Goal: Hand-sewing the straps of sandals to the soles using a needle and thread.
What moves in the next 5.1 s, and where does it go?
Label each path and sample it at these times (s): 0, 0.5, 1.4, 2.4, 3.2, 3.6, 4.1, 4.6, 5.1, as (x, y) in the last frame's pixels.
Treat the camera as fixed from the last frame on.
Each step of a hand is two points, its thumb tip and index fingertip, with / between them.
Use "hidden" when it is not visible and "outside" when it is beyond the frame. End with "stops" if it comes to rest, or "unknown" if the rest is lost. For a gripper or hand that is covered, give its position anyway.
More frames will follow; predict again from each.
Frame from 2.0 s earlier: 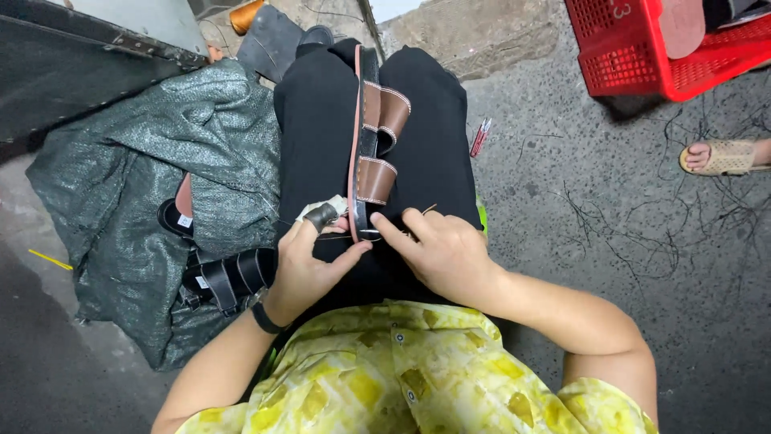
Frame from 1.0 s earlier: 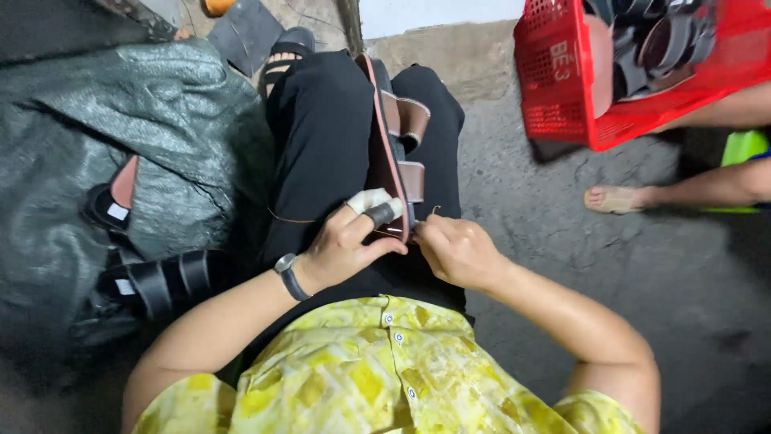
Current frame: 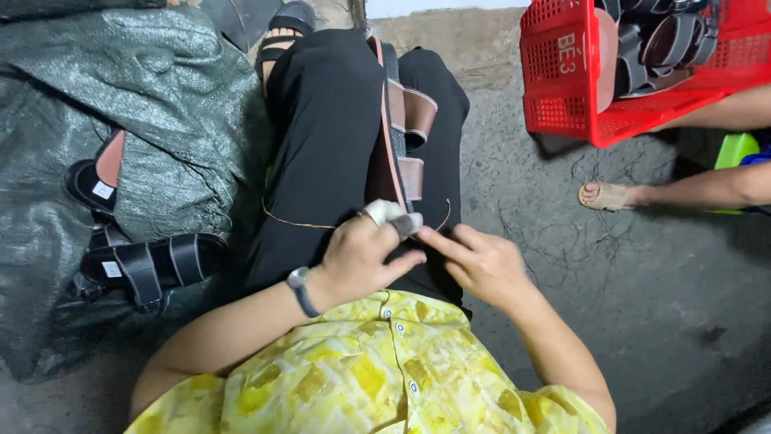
wooden-handled sewing awl: (438, 244) (445, 232) (425, 278) (399, 211) (454, 218) (463, 223) (426, 235) (417, 235) (419, 242)
orange sewing thread: (307, 224) (310, 220) (306, 225) (354, 170) (307, 184) (301, 184) (299, 200) (292, 213) (298, 227)
left hand: (410, 238)/(379, 244) (405, 247)/(403, 247) (379, 269)/(376, 267) (331, 35)/(362, 72) (385, 238)/(363, 190) (382, 239)/(368, 205) (406, 244)/(384, 232) (393, 242)/(377, 230) (388, 264)/(384, 261)
right hand: (457, 245)/(429, 227) (453, 237)/(440, 221) (427, 265)/(410, 267) (401, 206)/(380, 190) (415, 227)/(391, 209) (418, 233)/(395, 212) (428, 239)/(423, 228) (428, 242)/(406, 226) (433, 245)/(411, 239)

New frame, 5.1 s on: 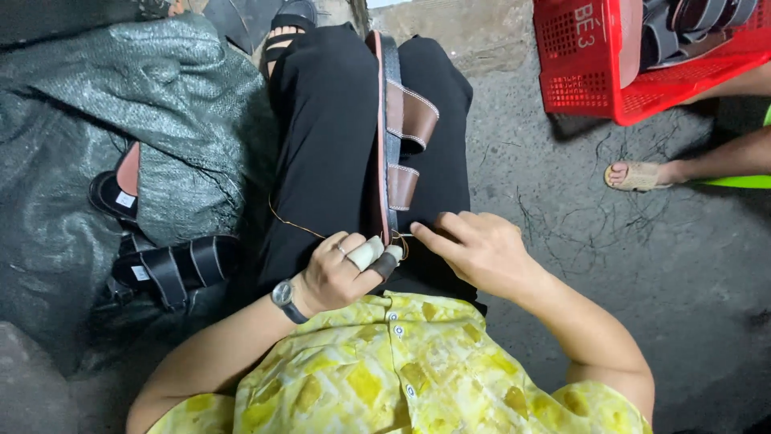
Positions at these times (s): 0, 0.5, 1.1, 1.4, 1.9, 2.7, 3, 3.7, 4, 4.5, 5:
brown two-strap sandal: (396, 136) (401, 141) (398, 142) (397, 142) (402, 152) (402, 138) (397, 134) (402, 134) (398, 137) (394, 141) (398, 134)
wooden-handled sewing awl: (424, 237) (435, 252) (421, 249) (468, 261) (420, 255) (445, 222) (414, 225) (436, 222) (416, 226) (422, 224) (431, 251)
orange sewing thread: (301, 227) (302, 229) (300, 231) (296, 231) (372, 235) (356, 216) (299, 191) (299, 198) (289, 198) (289, 226) (297, 223)
left hand: (393, 261)/(390, 258) (386, 257)/(373, 263) (388, 253)/(372, 267) (384, 261)/(370, 258) (340, 220)/(362, 232) (377, 214)/(343, 146) (387, 241)/(362, 210) (404, 235)/(397, 194) (396, 240)/(379, 211) (393, 232)/(383, 220) (397, 249)/(390, 255)
right hand: (438, 240)/(416, 235) (418, 254)/(414, 241) (428, 253)/(415, 239) (477, 244)/(459, 230) (417, 251)/(410, 247) (447, 233)/(433, 212) (422, 231)/(397, 216) (444, 230)/(414, 215) (419, 233)/(411, 220) (421, 234)/(415, 219) (455, 249)/(428, 241)

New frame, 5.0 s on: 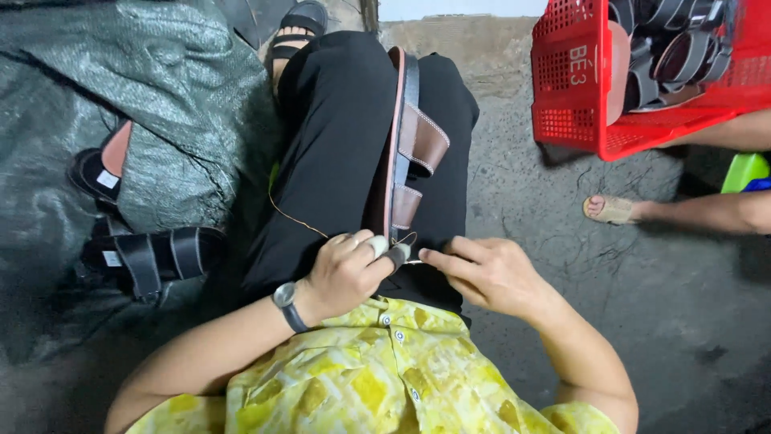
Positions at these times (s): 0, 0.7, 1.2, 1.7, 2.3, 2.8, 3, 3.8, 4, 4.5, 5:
brown two-strap sandal: (408, 147) (409, 148) (411, 151) (419, 158) (413, 153) (392, 151) (391, 155) (410, 176) (410, 173) (415, 174) (401, 163)
wooden-handled sewing awl: (430, 263) (423, 247) (434, 259) (426, 276) (479, 234) (463, 246) (457, 251) (432, 270) (430, 264) (431, 263) (410, 264)
red thread snips: (463, 148) (463, 148) (463, 148) (463, 148) (463, 148) (444, 153) (444, 150) (406, 250) (403, 244) (403, 244) (403, 219)
orange sewing thread: (300, 223) (300, 220) (294, 214) (370, 225) (348, 218) (337, 214) (333, 213) (314, 206) (313, 208) (311, 211) (295, 223)
left hand: (396, 258)/(387, 264) (397, 264)/(380, 270) (382, 256)/(356, 241) (313, 207)/(340, 218) (332, 212)/(322, 196) (395, 246)/(384, 231) (385, 227)/(381, 232) (388, 238)/(380, 228) (392, 238)/(384, 229) (385, 230)/(379, 221) (348, 263)/(364, 259)
right hand: (453, 264)/(428, 253) (434, 250)/(421, 239) (419, 262)/(415, 233) (421, 265)/(415, 276) (459, 225)/(458, 215) (437, 158)/(447, 158) (439, 156)/(448, 154) (409, 267)/(420, 242) (404, 256)/(412, 237) (404, 253)/(410, 237) (417, 229)/(409, 220)

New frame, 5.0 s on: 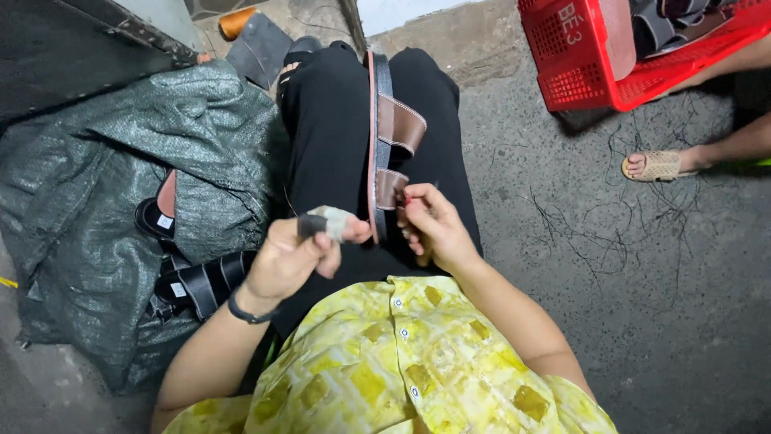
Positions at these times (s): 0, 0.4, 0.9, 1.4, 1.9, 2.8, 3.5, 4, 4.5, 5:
brown two-strap sandal: (388, 147) (378, 153) (379, 154) (396, 149) (410, 139) (398, 203) (439, 201) (732, 8) outside outside
black sandal with reddish-brown sole: (158, 209) (158, 209) (158, 209) (158, 209) (158, 209) (158, 209) (158, 209) (158, 209) (158, 209) (164, 192)
wooden-handled sewing awl: (416, 239) (408, 238) (409, 238) (449, 228) (492, 224) (516, 201) (559, 246) (656, 153) (481, 187) hidden
red thread snips: (404, 200) (392, 201) (394, 203) (424, 221) (467, 198) (540, 159) (582, 189) (683, 115) (488, 152) hidden
orange sewing thread: (290, 205) (293, 214) (297, 222) (303, 230) (310, 237) hidden hidden hidden hidden hidden
left hand: (342, 234)/(358, 230) (366, 232)/(353, 225) (369, 235)/(355, 229) (394, 240)/(376, 228) (430, 234)/(397, 237) (342, 258)/(322, 228) (366, 171)/(373, 171) (218, 162)/(208, 165) (218, 255)/(206, 260) (184, 193)/(159, 199)
right hand: (415, 204)/(408, 199) (394, 211)/(390, 201) (392, 213)/(388, 204) (423, 230)/(424, 205) (437, 225)/(432, 228) (521, 155)/(520, 147) (560, 196)/(551, 177) (726, 92)/(697, 102) (479, 154)/(484, 154) (491, 172)/(500, 171)

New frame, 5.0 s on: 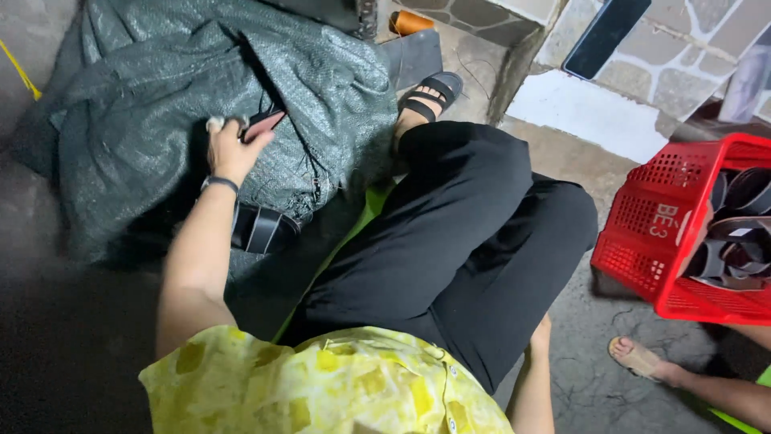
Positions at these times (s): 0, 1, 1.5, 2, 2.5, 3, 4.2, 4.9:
black sandal with reddish-brown sole: (255, 125) (405, 329) (523, 328) (681, 328) (523, 277) (504, 262) (487, 256) (516, 281)
wooden-handled sewing awl: hidden hidden (625, 419) (630, 382) (568, 330) (539, 302) (498, 295) (489, 349)
long orange sewing thread: hidden (476, 425) (545, 324) (479, 263) (446, 233) (443, 225) (439, 236) (464, 261)
left hand: (273, 140)/(247, 129) (414, 396)/(365, 333) (581, 234)/(599, 208) unknown
right hand: (531, 295)/(536, 297) (577, 388)/(604, 349) (593, 384)/(597, 382) (711, 379)/(706, 378) (570, 302)/(572, 286) (528, 296)/(543, 277) (495, 278)/(507, 260) (491, 359)/(492, 341)

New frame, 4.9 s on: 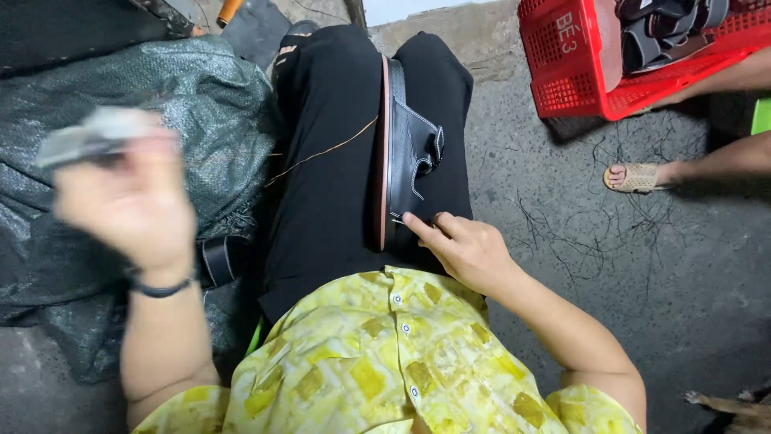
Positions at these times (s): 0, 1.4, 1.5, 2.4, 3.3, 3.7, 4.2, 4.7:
wooden-handled sewing awl: (416, 227) (416, 221) (416, 218) (416, 223) (410, 220) (407, 222) (416, 221) (602, 217)
long orange sewing thread: (316, 156) (298, 158) (297, 155) (287, 167) (297, 162) (297, 166) (299, 164) (444, 217)
left hand: (187, 130)/(164, 130) (394, 231)/(381, 190) (391, 231)/(377, 193) (361, 218)/(369, 209) (362, 227)/(358, 216) (358, 216)/(370, 212) (376, 228)/(365, 192) (348, 177)/(343, 166)
right hand: (427, 236)/(410, 217) (434, 226)/(399, 215) (434, 224)/(400, 213) (413, 232)/(418, 228) (415, 229)/(411, 215) (413, 230)/(408, 216) (425, 230)/(413, 215) (616, 248)/(600, 214)

